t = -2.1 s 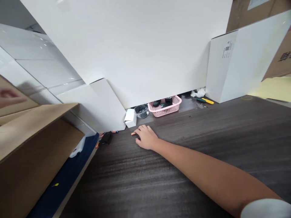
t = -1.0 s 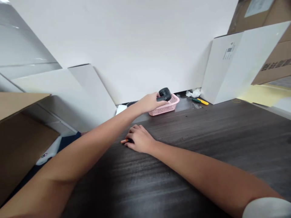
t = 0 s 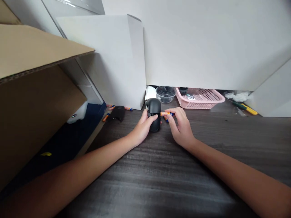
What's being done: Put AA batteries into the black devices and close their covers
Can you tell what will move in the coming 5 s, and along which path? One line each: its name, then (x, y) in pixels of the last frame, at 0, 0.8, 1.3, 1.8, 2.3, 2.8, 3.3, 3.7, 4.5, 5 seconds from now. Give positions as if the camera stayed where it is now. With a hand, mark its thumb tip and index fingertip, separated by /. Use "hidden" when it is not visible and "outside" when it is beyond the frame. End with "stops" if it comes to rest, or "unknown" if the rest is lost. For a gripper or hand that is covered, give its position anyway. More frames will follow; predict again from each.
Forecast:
black handheld lint remover: (154, 113) (156, 111) (157, 111) (158, 110) (158, 111) (158, 110) (161, 111) (167, 111) stops
black battery cover: (155, 124) (164, 140) stops
orange and blue AA battery: (166, 114) (155, 118) (155, 119) (158, 119) (157, 121) (160, 116) (159, 118) hidden hidden hidden
left hand: (158, 114)/(156, 112) (160, 109)/(159, 111) (160, 110)/(160, 111) (163, 115)/(160, 112) (162, 113)/(160, 113) (163, 116)/(162, 112) (165, 120)/(164, 115) (164, 120)/(166, 113) (162, 121)/(165, 114) (161, 122)/(164, 112)
right hand: (169, 116)/(165, 113) (165, 117)/(169, 112) (167, 122)/(173, 127) (167, 122)/(174, 127) (168, 123)/(174, 127) (165, 122)/(172, 128) (161, 126)/(171, 126) (165, 117)/(173, 102) (167, 115)/(170, 103) (165, 117)/(170, 103)

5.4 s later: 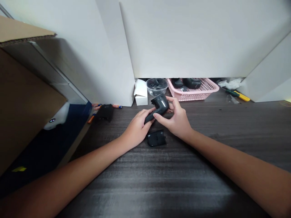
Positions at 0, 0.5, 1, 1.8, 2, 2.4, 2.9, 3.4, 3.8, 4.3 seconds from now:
black handheld lint remover: (158, 107) (150, 113) (143, 136) (146, 135) (147, 118) (163, 103) (158, 111) (151, 104) (161, 108) (163, 108)
left hand: (154, 119)/(157, 109) (156, 122)/(154, 113) (155, 122)/(150, 105) (155, 121)/(155, 107) (161, 129)/(159, 123) (158, 119)/(148, 98) (151, 113)/(147, 100) (141, 103)/(145, 109) (155, 117)/(155, 118) (161, 121)/(158, 119)
right hand: (155, 116)/(164, 99) (152, 126)/(154, 103) (149, 135)/(142, 119) (149, 137)/(145, 119) (149, 133)/(151, 109) (167, 102)/(163, 112) (167, 103)/(162, 122) (154, 117)/(156, 105) (157, 113)/(155, 111) (172, 101)/(157, 107)

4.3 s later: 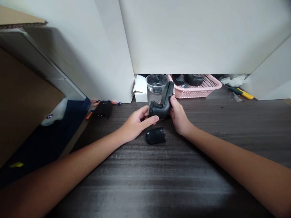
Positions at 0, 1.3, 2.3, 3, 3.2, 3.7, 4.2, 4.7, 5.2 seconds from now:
black handheld lint remover: (163, 105) (155, 108) (144, 110) (143, 112) stops
left hand: (160, 118)/(158, 116) (141, 103)/(149, 106) (127, 96)/(140, 106) (128, 98)/(141, 106) (128, 98)/(141, 106) (128, 98)/(142, 106) (130, 98)/(143, 107) stops
right hand: (172, 98)/(157, 104) (152, 117)/(150, 107) (152, 119)/(149, 110) (153, 119)/(148, 111) (153, 119)/(147, 112) (152, 120)/(149, 112) (152, 121)/(148, 115) stops

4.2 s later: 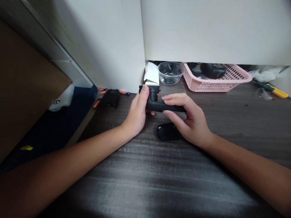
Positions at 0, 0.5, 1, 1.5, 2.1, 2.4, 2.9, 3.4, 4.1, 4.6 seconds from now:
black handheld lint remover: (159, 104) (158, 104) (158, 104) (160, 101) (162, 101) (171, 88) (165, 90) (169, 89) (159, 89) (157, 94)
orange and blue AA battery: hidden hidden hidden hidden hidden (177, 100) (168, 102) (164, 104) (159, 106) (155, 109)
orange and blue AA battery: hidden hidden hidden hidden hidden (184, 96) (175, 98) (171, 101) (165, 103) (170, 105)
left hand: (143, 85)/(156, 97) (143, 85)/(155, 100) (144, 85)/(154, 99) (143, 84)/(157, 94) (142, 83)/(157, 93) (153, 90)/(165, 92) (163, 94)/(177, 108) (165, 98)/(168, 91) (158, 94)/(165, 97) (160, 100)/(164, 98)
right hand: (167, 114)/(165, 106) (167, 115)/(163, 106) (166, 114)/(164, 106) (166, 110)/(176, 88) (167, 109)/(172, 96) (184, 91)/(171, 111) (176, 96)/(165, 119) (162, 114)/(173, 116) (170, 111)/(175, 118) (158, 146)/(161, 131)

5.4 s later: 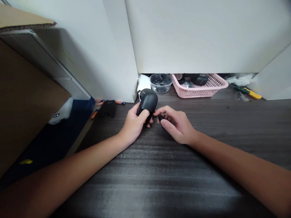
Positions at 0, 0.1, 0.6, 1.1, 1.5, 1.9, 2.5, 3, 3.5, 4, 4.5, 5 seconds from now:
black handheld lint remover: (147, 104) (148, 104) (144, 102) (143, 102) (148, 104) (146, 104) (144, 104) (143, 104) (145, 105) (165, 120) (169, 115) (168, 115)
black battery cover: (162, 119) (165, 119) (156, 115) (154, 119) (153, 113) (150, 113) (149, 114) (150, 117) (151, 116) (168, 131) (175, 131) (173, 130)
orange and blue AA battery: hidden hidden hidden (153, 137) (153, 137) (153, 137) (134, 158) (152, 122) (165, 96) stops
left hand: (151, 111)/(152, 109) (151, 113)/(151, 110) (138, 95)/(153, 102) (138, 94)/(153, 102) (143, 97)/(159, 103) (142, 96)/(158, 103) (142, 97)/(155, 104) (141, 101)/(155, 106) (154, 106)/(157, 107) (174, 136)/(176, 127) (173, 131)/(174, 118) (165, 125)/(169, 116)
right hand: (160, 123)/(156, 118) (163, 117)/(159, 112) (154, 125)/(160, 116) (151, 128)/(155, 120) (151, 124)/(157, 116) (151, 124)/(153, 112) (140, 178)/(140, 175) (153, 128)/(152, 108) (157, 125)/(153, 110) (164, 151)/(163, 113) (170, 155)/(176, 100) (169, 152)/(174, 100)

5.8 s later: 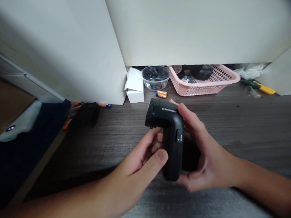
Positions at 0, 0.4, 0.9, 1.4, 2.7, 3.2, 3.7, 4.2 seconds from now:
black handheld lint remover: (170, 131) (167, 132) (176, 135) (187, 141) hidden hidden hidden hidden
black battery cover: (180, 159) (150, 143) (162, 151) (169, 163) hidden hidden hidden hidden
left hand: (165, 151)/(167, 128) (166, 146)/(158, 119) (179, 178)/(169, 123) (187, 197)/(169, 127) (175, 166)/(174, 135) (175, 166)/(175, 138) (175, 173)/(178, 155) (174, 173)/(178, 156)
right hand: (172, 181)/(181, 106) (173, 171)/(179, 104) (186, 143)/(179, 113) (189, 145)/(183, 119) outside outside (193, 99)/(204, 101) (195, 85)/(196, 88)

